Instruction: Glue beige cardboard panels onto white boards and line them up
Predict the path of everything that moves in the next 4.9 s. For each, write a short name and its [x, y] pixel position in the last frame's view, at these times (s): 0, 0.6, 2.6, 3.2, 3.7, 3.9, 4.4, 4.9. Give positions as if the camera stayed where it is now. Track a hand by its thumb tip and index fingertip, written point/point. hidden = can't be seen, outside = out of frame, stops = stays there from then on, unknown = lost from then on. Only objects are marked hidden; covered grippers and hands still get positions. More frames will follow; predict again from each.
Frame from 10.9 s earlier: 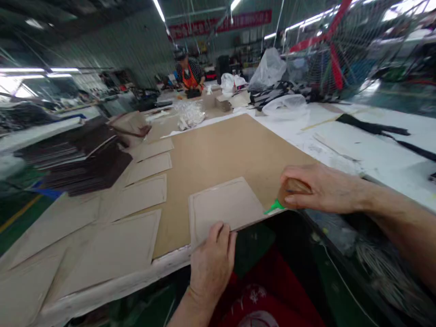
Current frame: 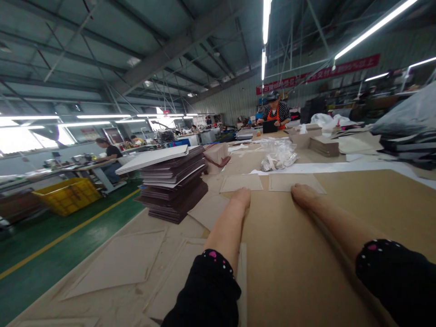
beige cardboard panel: [208, 210] [222, 213] [232, 209] stops
left hand: [253, 202]/[251, 196] [197, 225]/[209, 222] [211, 294]/[217, 277] unknown

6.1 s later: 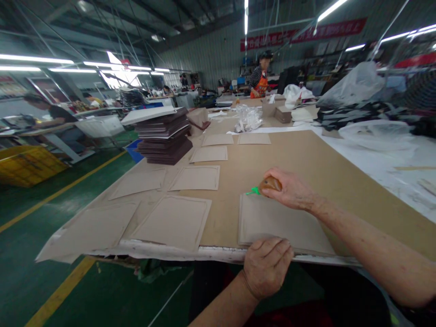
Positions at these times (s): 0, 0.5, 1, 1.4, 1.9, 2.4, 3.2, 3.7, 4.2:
glue bottle with green nozzle: [270, 185] [311, 184] [348, 194] [396, 243] [386, 232] [396, 232] [358, 236] [362, 242] [365, 239]
left hand: [289, 259]/[294, 254] [289, 255]/[295, 252] [286, 253]/[295, 250] [287, 253]/[295, 250] [288, 252]/[295, 251] [303, 252]/[299, 246] [301, 250]/[299, 242] [302, 252]/[299, 243] [305, 252]/[298, 244]
right hand: [264, 190]/[265, 183] [302, 189]/[304, 182] [337, 198]/[339, 192] [376, 245]/[373, 233] [368, 235]/[367, 224] [399, 222]/[394, 219] [358, 225]/[337, 219] [362, 229]/[339, 222] [363, 227]/[346, 224]

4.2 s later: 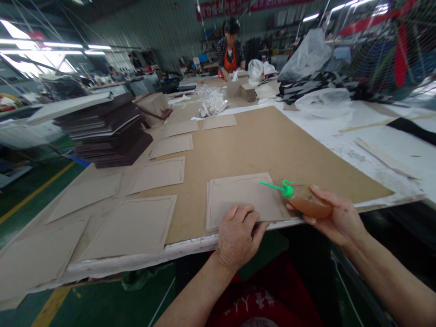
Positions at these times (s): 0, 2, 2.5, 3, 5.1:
glue bottle with green nozzle: [309, 201] [317, 222] [318, 219] [320, 216] hidden
left hand: [265, 224]/[260, 218] [204, 183]/[210, 181] [206, 174]/[202, 172] [208, 178]/[204, 178] unknown
right hand: [307, 190]/[296, 191] [318, 211]/[312, 208] unknown

